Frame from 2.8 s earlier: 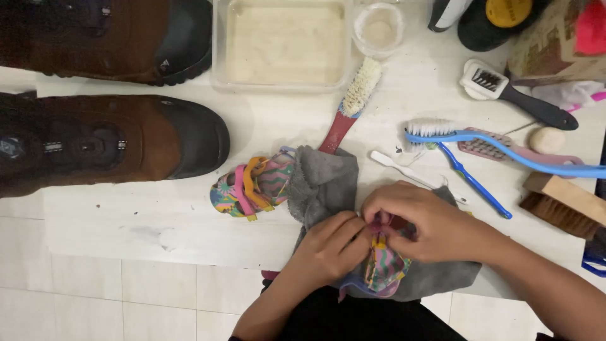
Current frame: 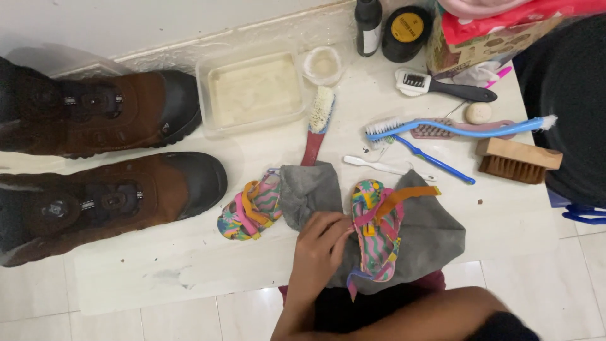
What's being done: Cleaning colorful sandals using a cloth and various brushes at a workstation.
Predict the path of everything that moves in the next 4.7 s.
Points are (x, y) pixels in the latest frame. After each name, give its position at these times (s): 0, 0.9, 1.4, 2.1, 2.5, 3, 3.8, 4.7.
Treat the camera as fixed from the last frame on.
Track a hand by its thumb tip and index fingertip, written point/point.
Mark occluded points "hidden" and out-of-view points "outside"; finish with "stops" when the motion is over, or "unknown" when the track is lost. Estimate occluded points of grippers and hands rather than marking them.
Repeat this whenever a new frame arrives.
colorful patterned child's sandal with straps: (376, 232) (378, 236) (373, 231) (380, 232) (376, 230) (374, 225) (376, 222) (371, 218)
left hand: (348, 227)/(351, 225) (332, 234)/(335, 232) (358, 230)/(349, 211) (362, 219)/(363, 208) (347, 226)/(339, 193) (345, 217)/(305, 206) (380, 213)/(374, 197) (365, 202)/(368, 201)
right hand: outside (365, 233)/(355, 203) (404, 226)/(386, 222) (394, 240)/(394, 220) (387, 230)/(374, 216) (383, 232)/(367, 220) (397, 205)/(381, 203) (394, 199)/(384, 198)

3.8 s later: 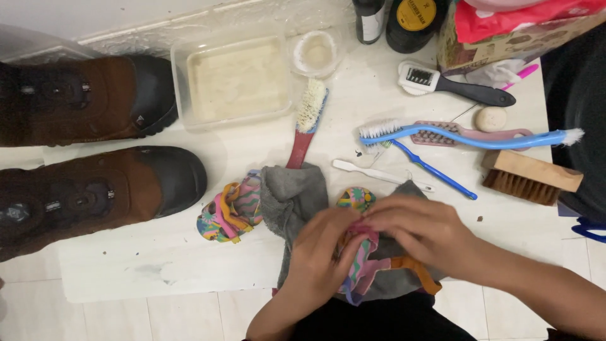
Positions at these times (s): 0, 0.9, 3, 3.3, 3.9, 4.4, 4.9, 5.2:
colorful patterned child's sandal with straps: (359, 244) (355, 237) (358, 241) (356, 246) (352, 251) (350, 256) (348, 256) (342, 254)
left hand: (364, 234)/(358, 216) (349, 220)/(352, 219) (355, 266)/(350, 244) (363, 281)/(347, 247) (331, 276)/(315, 283) (313, 261)/(330, 250) (340, 266)/(328, 256) (337, 263)/(327, 249)
right hand: (384, 226)/(366, 222) (383, 216)/(372, 214) outside (394, 231)/(378, 235) (366, 221)/(355, 216) (366, 236)/(360, 225) (356, 247)/(352, 229) (352, 257)/(364, 234)

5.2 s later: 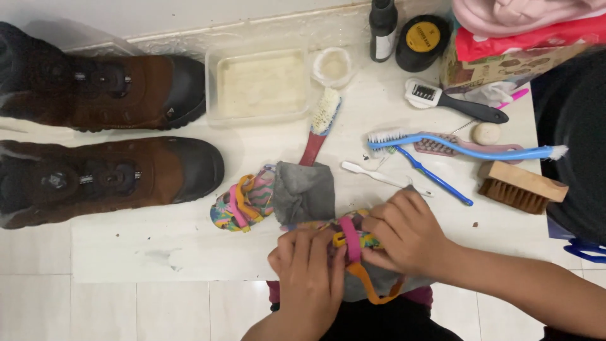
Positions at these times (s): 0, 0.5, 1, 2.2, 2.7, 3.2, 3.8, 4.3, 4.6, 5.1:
colorful patterned child's sandal with straps: (347, 239) (353, 230) (336, 204) (357, 209) (361, 216) (361, 221) (360, 220) (361, 221) (362, 224) (359, 226)
left hand: (343, 245)/(334, 234) (354, 226)/(345, 232) (326, 214)/(322, 217) (343, 231)/(347, 229) (348, 241)/(344, 253) (349, 251)/(345, 258) (351, 251)/(344, 253) (348, 245)/(353, 241) (352, 250)/(355, 248) (351, 250)/(353, 249)
right hand: (356, 242)/(368, 224) (386, 250)/(371, 239) (405, 304)/(399, 288) (366, 248)/(362, 258) (370, 243)/(369, 257) (372, 245)/(368, 256) (367, 253)/(370, 254) (364, 252)/(376, 254) (368, 252)/(377, 255) (366, 253)/(371, 254)

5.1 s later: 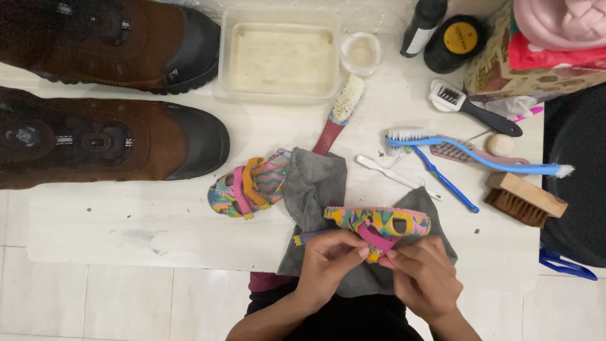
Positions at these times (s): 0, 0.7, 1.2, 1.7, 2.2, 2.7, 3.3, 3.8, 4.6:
colorful patterned child's sandal with straps: (378, 225) (380, 221) (381, 225) (381, 217) (380, 209) (383, 204) (380, 199) (376, 201) (378, 205)
left hand: (368, 249)/(370, 248) (363, 245)/(367, 237) (364, 249)/(367, 244) (366, 248)/(370, 236) (370, 245)/(367, 223) (371, 239)/(369, 218) (367, 232)/(365, 217) (360, 222)/(367, 217) (358, 225)/(361, 224)
right hand: (382, 253)/(390, 255) (376, 255)/(386, 252) (376, 260)/(382, 254) (371, 254)/(380, 249) (372, 251)/(378, 243) (379, 243)/(381, 238) (383, 241)/(380, 229) (381, 237)/(381, 228) (385, 250)/(383, 235)

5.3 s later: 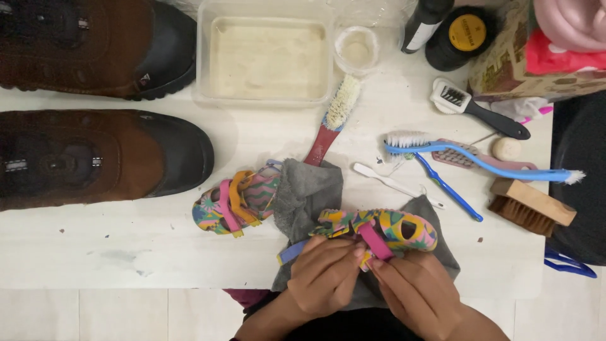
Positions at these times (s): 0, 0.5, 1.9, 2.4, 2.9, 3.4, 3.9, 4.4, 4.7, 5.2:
left hand: (358, 255)/(361, 255) (360, 257)/(366, 254) (363, 257)/(370, 258) (359, 263)/(354, 257) (379, 272)/(370, 264) (367, 269)/(365, 265) (368, 267)/(370, 264) (378, 273)/(361, 268) (383, 264)/(374, 266) (388, 255)/(383, 255)
right hand: (378, 270)/(376, 262) (382, 268)/(384, 258) (377, 268)/(386, 263) (377, 269)/(379, 265) (383, 268)/(394, 267) (382, 279)/(379, 270) (379, 278)/(382, 274) (378, 293)/(381, 268) (399, 275)/(394, 261) (400, 245)/(391, 244)

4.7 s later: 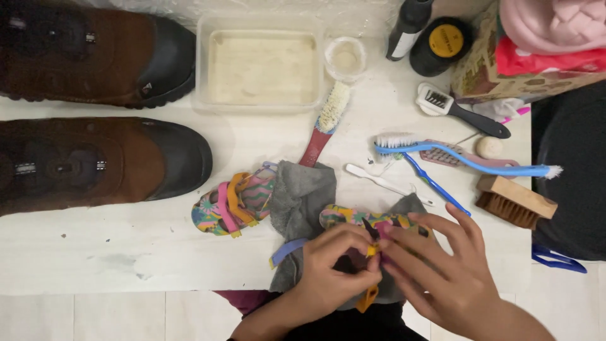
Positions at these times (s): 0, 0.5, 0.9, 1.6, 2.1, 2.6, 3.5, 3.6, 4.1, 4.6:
colorful patterned child's sandal with straps: (373, 229) (378, 228) (378, 225) (384, 224) (387, 223) stops
left hand: (375, 255)/(366, 256) (381, 247)/(375, 247) (385, 238)/(376, 238) (371, 285)/(384, 258) (357, 279)/(355, 277) (363, 283)/(366, 285) (396, 236)/(398, 224) (397, 239)/(395, 226) (386, 232)/(387, 225) (386, 231)/(387, 220)
right hand: (390, 264)/(385, 251) (391, 237)/(382, 236) (387, 225)/(392, 230) (401, 223)/(405, 225) (404, 211)/(406, 214) (402, 214)/(405, 218) (399, 230)/(408, 232) (399, 232)/(407, 233) (397, 232)/(398, 228) (394, 222)/(400, 221)

